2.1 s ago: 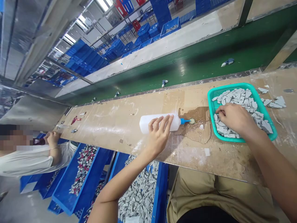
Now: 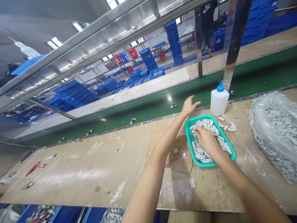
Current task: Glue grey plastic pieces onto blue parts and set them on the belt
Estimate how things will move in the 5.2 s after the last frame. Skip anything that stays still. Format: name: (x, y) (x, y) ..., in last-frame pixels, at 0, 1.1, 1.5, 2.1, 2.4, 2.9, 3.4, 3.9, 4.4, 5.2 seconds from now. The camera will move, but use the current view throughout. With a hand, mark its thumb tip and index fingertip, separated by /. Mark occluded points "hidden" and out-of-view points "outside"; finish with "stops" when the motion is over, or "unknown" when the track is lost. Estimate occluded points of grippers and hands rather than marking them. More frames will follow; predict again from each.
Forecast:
blue plastic part: (174, 106) (161, 139) (156, 137) (157, 138) (158, 138) (159, 139) (168, 147) (168, 148) (169, 148) (154, 126)
small grey plastic piece: hidden (186, 135) (172, 147) (171, 150) (169, 148) (170, 147) (169, 144) (170, 146) (170, 146) (156, 129)
left hand: (199, 105)/(193, 96) (162, 142)/(165, 137) (159, 139)/(160, 137) (161, 139)/(161, 138) (161, 139)/(162, 137) (162, 139)/(163, 138) (172, 151)/(171, 146) (172, 151)/(172, 147) (172, 151)/(172, 147) (154, 125)/(154, 121)
right hand: (199, 135)/(192, 131) (185, 138)/(187, 134) (173, 149)/(173, 148) (173, 152)/(172, 151) (174, 151)/(168, 150) (174, 150)/(168, 149) (175, 145)/(166, 142) (176, 147)/(165, 146) (175, 148)/(167, 148) (198, 131)/(194, 127)

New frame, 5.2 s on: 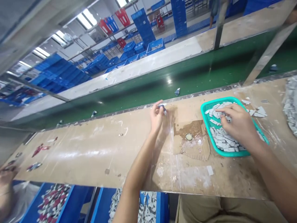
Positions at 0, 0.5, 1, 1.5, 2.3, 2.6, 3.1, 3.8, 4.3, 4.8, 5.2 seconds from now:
blue plastic part: (163, 108) (116, 111) stops
blue plastic part: (177, 92) (178, 101) (179, 109) (174, 117) (165, 130) (166, 130) (163, 131) (177, 139) (177, 141) (177, 138) (168, 132)
small grey plastic piece: hidden hidden hidden (194, 133) (186, 136) (185, 136) (186, 134) (186, 134) (186, 136) (182, 134) (170, 127)
left hand: (163, 107)/(162, 103) (172, 91)/(169, 88) (180, 108)/(181, 105) unknown
right hand: (223, 115)/(216, 111) (214, 118)/(212, 120) (218, 114)/(211, 106) (192, 137)/(192, 135) (189, 138)/(188, 137) (188, 138)/(187, 136) (189, 137)/(186, 135) (194, 135)/(183, 132) (196, 137)/(179, 136) (192, 137)/(180, 136) (223, 110)/(222, 98)

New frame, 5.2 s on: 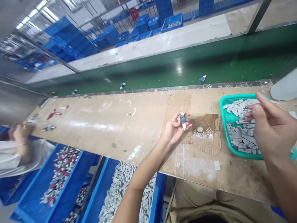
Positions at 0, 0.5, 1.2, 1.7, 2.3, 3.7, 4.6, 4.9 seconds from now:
blue plastic part: (183, 120) (173, 77) (113, 84) stops
blue plastic part: (203, 79) (203, 79) (193, 82) (201, 123) (188, 121) (177, 115) (196, 126) (197, 127)
small grey plastic piece: hidden hidden hidden (227, 115) (207, 122) (196, 126) (204, 123) (200, 126)
left hand: (183, 125)/(182, 115) (171, 79)/(168, 76) (192, 87)/(192, 81) (202, 126)/(199, 119) (197, 123)/(198, 120) (188, 113)/(188, 113) (201, 130)/(201, 126) (200, 131)/(202, 127)
right hand: (254, 107)/(258, 92) (231, 116)/(227, 108) (227, 106)/(227, 108) (227, 116)/(219, 109) (209, 124)/(204, 121) (203, 129)/(197, 126) (213, 125)/(203, 120) (210, 128)/(198, 123)

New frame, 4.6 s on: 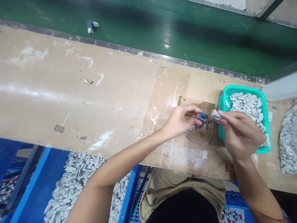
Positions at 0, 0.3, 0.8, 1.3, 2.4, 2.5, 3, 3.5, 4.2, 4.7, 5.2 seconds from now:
blue plastic part: (202, 117) (205, 119) (206, 119) (207, 120) (204, 110) (196, 111) (191, 71) (164, 58) (79, 16) stops
blue plastic part: hidden hidden hidden hidden (284, 63) (284, 63) (284, 63) (284, 63) (256, 68) (234, 73) (208, 106)
small grey plastic piece: (216, 115) (209, 118) (206, 116) (205, 117) (205, 109) (197, 104) hidden hidden hidden hidden hidden
left hand: (202, 122)/(203, 116) (200, 123)/(205, 119) (203, 124)/(205, 120) (205, 124)/(206, 120) (209, 116)/(205, 102) (204, 115)/(196, 102) (193, 73)/(190, 63) (194, 46)/(193, 40) (234, 69)/(235, 71) (224, 75)/(222, 72) (193, 101)/(189, 101)
right hand: (221, 119)/(222, 111) (217, 122)/(216, 116) (218, 122)/(212, 115) (215, 123)/(208, 116) (239, 116)/(263, 103) (241, 115)/(264, 102) (266, 110)/(259, 99) (229, 111)/(221, 100) unknown

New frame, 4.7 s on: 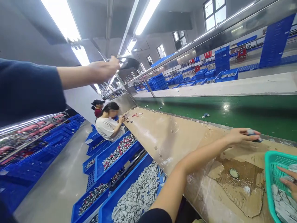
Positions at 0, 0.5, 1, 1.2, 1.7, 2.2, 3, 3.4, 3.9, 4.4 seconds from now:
blue plastic part: (254, 136) (216, 144) (211, 144) (211, 145) (213, 146) (211, 144) (221, 154) (223, 159) (226, 162) (228, 165)
small grey plastic piece: hidden (279, 168) (233, 165) (231, 165) (230, 166) (229, 163) (235, 159) (230, 161) (229, 162) (227, 161)
left hand: (261, 137)/(260, 135) (220, 147)/(222, 149) (218, 147)/(220, 148) (220, 147)/(220, 148) (223, 149)/(224, 149) (219, 147)/(221, 147) (229, 163)/(229, 157) (230, 168)/(231, 162) (229, 168)/(230, 162) (231, 169)/(230, 164)

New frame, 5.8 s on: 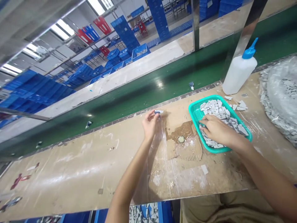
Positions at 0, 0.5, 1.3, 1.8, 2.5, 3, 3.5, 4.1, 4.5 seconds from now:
blue plastic part: (157, 113) (149, 110) (138, 106) stops
blue plastic part: (192, 85) (192, 85) (171, 108) (156, 134) (164, 129) (163, 128) (164, 130) (177, 139) (177, 140)
small grey plastic piece: hidden hidden (203, 113) (179, 137) (176, 140) (175, 138) (176, 138) (174, 138) (174, 140)
left hand: (158, 114)/(155, 110) (159, 93)/(156, 90) (176, 106)/(175, 103) (161, 136)/(163, 131) (164, 133)/(164, 130) (162, 133)/(163, 130) (161, 133)/(164, 130) (178, 144)/(175, 139) (178, 145)/(175, 141)
right hand: (202, 127)/(199, 127) (201, 126)/(197, 120) (203, 115)/(200, 112) (180, 140)/(179, 135) (181, 142)/(179, 142) (181, 141)/(174, 141) (182, 140)/(175, 141) (184, 138)/(170, 140) (185, 139)/(169, 142)

